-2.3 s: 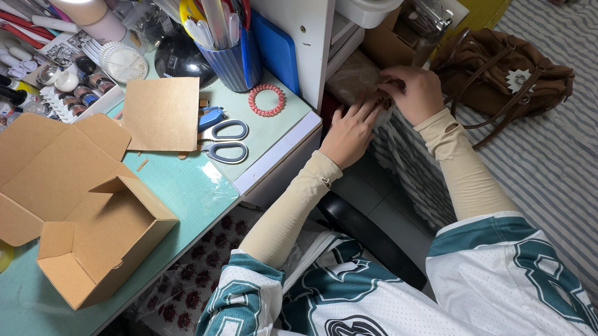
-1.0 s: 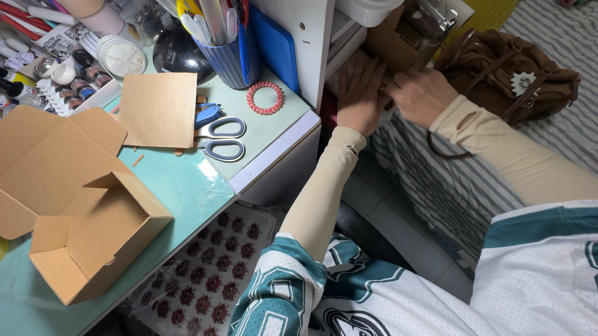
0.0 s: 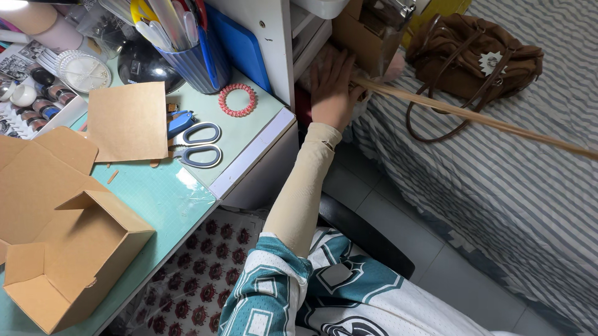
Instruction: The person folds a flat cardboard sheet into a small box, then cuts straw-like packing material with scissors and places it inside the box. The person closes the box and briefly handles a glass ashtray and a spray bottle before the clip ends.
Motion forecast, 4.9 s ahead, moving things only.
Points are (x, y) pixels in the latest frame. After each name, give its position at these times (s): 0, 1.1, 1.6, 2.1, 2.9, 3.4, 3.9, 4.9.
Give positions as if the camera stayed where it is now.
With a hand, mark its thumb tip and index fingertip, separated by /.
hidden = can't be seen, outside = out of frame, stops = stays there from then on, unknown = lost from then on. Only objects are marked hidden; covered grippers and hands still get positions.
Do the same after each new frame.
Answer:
tan straw-like paper strips: (467, 114) (157, 190) outside outside outside (93, 233) (83, 236) (62, 249)
left hand: (363, 87)/(350, 55) (151, 200)/(153, 172) outside outside outside (87, 251)/(85, 255) (72, 265)/(77, 263) (54, 270)/(66, 268)
right hand: (538, 203)/(541, 202) (190, 149)/(190, 139) (62, 181)/(58, 179) (99, 186)/(84, 175) outside (212, 97)/(210, 94) (250, 108)/(238, 99) (189, 136)/(190, 131)

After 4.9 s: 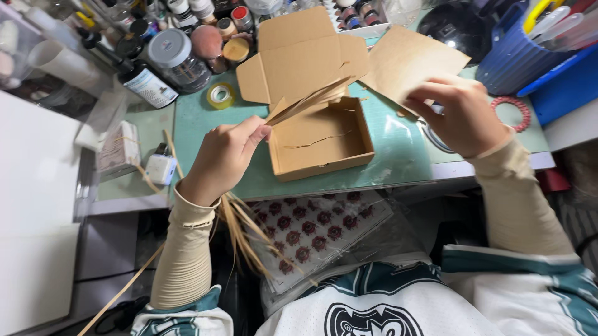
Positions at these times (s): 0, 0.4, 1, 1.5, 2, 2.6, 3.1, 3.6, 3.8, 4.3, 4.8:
tan straw-like paper strips: (276, 119) (308, 120) (294, 114) (293, 138) (296, 145) (297, 146) (297, 143) (253, 219) (258, 221) (278, 207) (283, 120)
blue-grey handled scissors: (435, 135) (454, 130) (475, 170) (316, 197) (310, 193) (308, 191) (309, 188) (322, 192) (382, 116) (370, 88) (425, 51)
left hand: (264, 129)/(265, 133) (299, 131)/(299, 131) (289, 121)/(287, 128) (286, 143)/(288, 147) (288, 146)/(284, 159) (288, 148)/(278, 161) (291, 147)/(282, 162) (279, 132)/(285, 141) (289, 112)/(290, 72) (307, 86)/(298, 48) (300, 108)/(308, 110)
right hand: (409, 107)/(410, 104) (475, 138)/(468, 130) (475, 207)/(446, 188) (317, 211)/(314, 217) (311, 207)/(314, 220) (308, 199)/(308, 218) (308, 202)/(314, 221) (318, 214)/(320, 223) (349, 128)/(342, 131) (322, 102)/(318, 87) (376, 60)/(374, 56)

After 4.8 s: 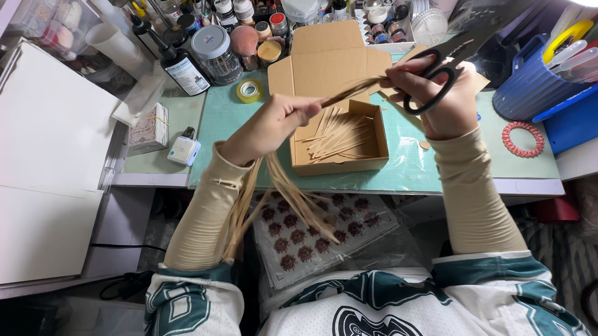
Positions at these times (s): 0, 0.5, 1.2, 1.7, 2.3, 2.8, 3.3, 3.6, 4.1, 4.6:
tan straw-like paper strips: (304, 121) (313, 113) (321, 122) (319, 139) (274, 209) (279, 205) (286, 165) (333, 111) (305, 78) (321, 135)
blue-grey handled scissors: (450, 54) (449, 60) (341, 175) (326, 179) (327, 183) (383, 89) (406, 79) (461, 50) (375, 195) (327, 182)
left hand: (321, 111)/(327, 115) (311, 115)/(313, 118) (312, 124)/(310, 136) (310, 140)/(305, 152) (313, 139)/(307, 155) (335, 118)/(334, 72) (339, 108)/(339, 70) (315, 124)/(322, 126) (283, 98)/(289, 112) (298, 143)/(299, 153)
right hand: (399, 74)/(398, 71) (406, 81)/(406, 76) (346, 187)/(338, 208) (327, 186)/(326, 213) (326, 196)/(331, 220) (345, 127)/(346, 98) (355, 109)/(357, 104) (400, 77)/(403, 73) (372, 211)/(353, 202) (325, 196)/(323, 211)

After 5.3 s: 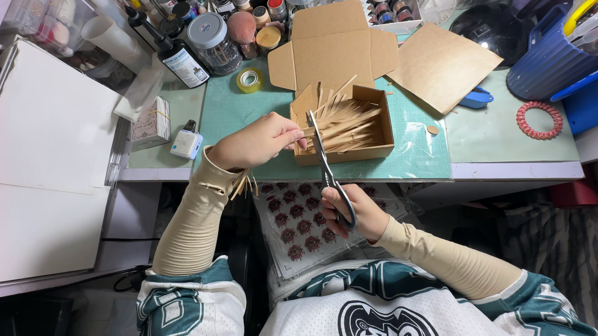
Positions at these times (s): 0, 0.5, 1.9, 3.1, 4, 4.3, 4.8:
tan straw-like paper strips: (313, 133) (315, 108) (317, 60) (332, 119) (344, 129) (345, 128) (346, 135)
blue-grey handled scissors: (327, 175) (405, 102) (358, 160) (343, 170) (465, 113) (466, 107) (466, 107)
left hand: (302, 134)/(302, 148) (319, 109)/(324, 70) (293, 76)/(303, 93) (322, 126)/(316, 136) (348, 131)/(342, 116) (343, 126)/(342, 122) (336, 106)/(338, 101)
right hand: (326, 188)/(336, 213) (365, 132)/(361, 114) (357, 189)/(345, 181) (336, 189)/(349, 209) (482, 131)/(487, 114) (448, 100)/(447, 90) (358, 104)/(364, 102)

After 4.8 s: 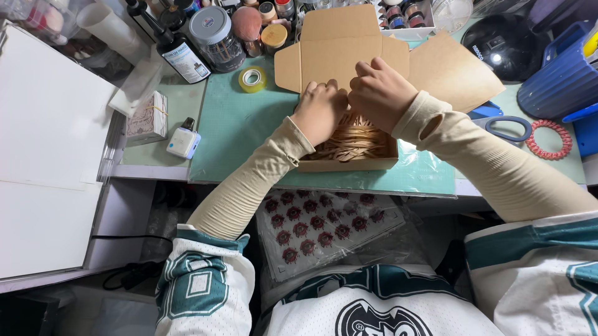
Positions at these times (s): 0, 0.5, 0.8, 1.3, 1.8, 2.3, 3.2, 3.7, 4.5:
tan straw-like paper strips: (348, 138) (355, 142) (346, 142) (342, 138) (343, 119) (335, 138) (346, 135) (340, 135) (339, 133)
left hand: (339, 108)/(341, 103) (334, 142)/(337, 143) (321, 151)/(326, 126) (325, 128)/(333, 118) (326, 136)/(328, 82) (315, 133)/(320, 126) (317, 141)/(338, 86) (325, 156)/(328, 77) (336, 162)/(324, 73)
right hand: (362, 108)/(368, 106) (376, 136)/(359, 125) (363, 139)/(352, 122) (348, 127)/(352, 119) (350, 128)/(347, 93) (342, 142)/(331, 118) (349, 146)/(341, 134) (350, 158)/(327, 158) (335, 138)/(332, 115)

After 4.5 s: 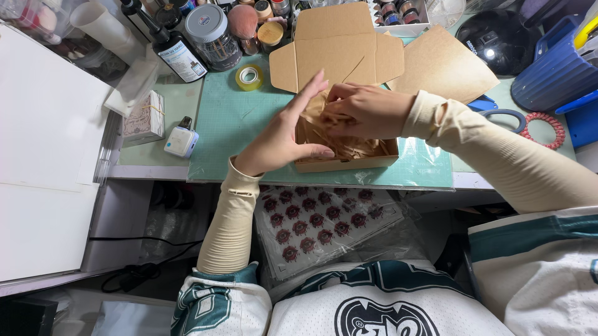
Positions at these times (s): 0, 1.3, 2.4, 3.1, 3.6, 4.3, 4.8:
tan straw-like paper strips: (336, 131) (331, 128) (344, 106) (347, 90) (345, 103) (345, 128) (347, 132)
left hand: (334, 159)/(321, 70) (307, 101)/(325, 84) (321, 114)/(338, 86) (358, 123)/(337, 72) (343, 138)/(331, 83) (342, 162)/(340, 88) (333, 151)/(347, 122)
right hand: (332, 136)/(329, 113) (332, 116)/(346, 118) (364, 113)/(343, 90) (348, 75)/(344, 68) (351, 79)/(351, 74) (366, 121)/(341, 90) (360, 138)/(369, 139)

